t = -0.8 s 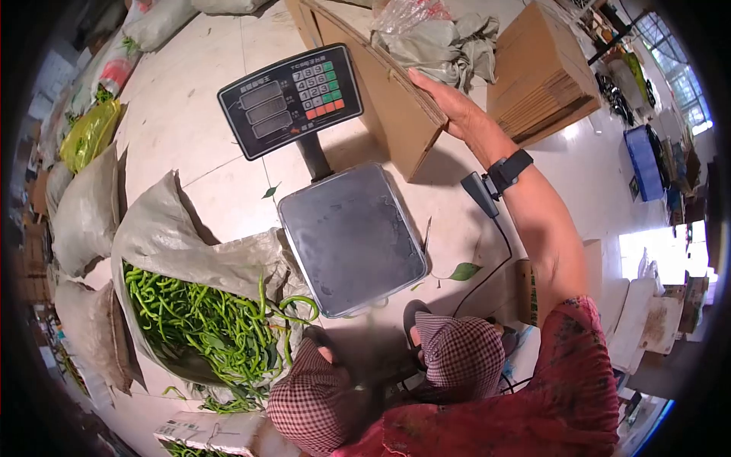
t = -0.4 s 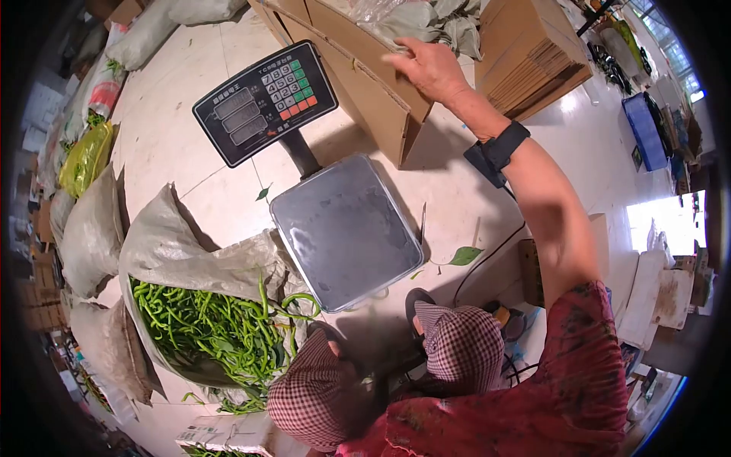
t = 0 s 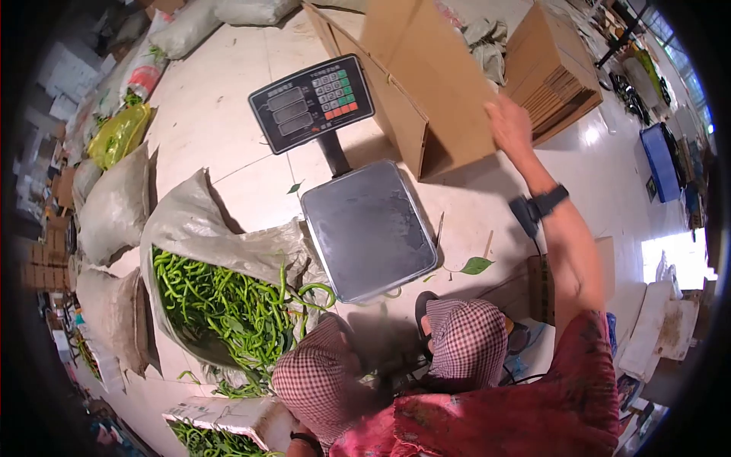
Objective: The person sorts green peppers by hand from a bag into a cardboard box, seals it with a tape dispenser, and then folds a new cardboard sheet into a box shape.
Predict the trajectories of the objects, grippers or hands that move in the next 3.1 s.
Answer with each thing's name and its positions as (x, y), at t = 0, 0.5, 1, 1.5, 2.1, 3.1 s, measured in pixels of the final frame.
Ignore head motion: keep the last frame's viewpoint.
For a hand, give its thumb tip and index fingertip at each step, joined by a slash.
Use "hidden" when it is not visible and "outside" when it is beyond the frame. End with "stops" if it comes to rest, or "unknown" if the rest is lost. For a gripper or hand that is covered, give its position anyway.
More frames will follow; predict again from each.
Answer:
flattened brown cardboard box: (432, 78) (589, 214) (336, 394) (321, 358) (319, 345) (322, 329)
left hand: (318, 394)/(317, 389) (267, 384)/(268, 378) (217, 392)/(212, 366) (222, 364)/(216, 329) outside (212, 227)/(182, 214)
right hand: (486, 105)/(494, 103) (665, 356)/(669, 343) (494, 418)/(500, 416) (478, 412)/(475, 403) (475, 411)/(468, 392) (453, 403)/(444, 366)

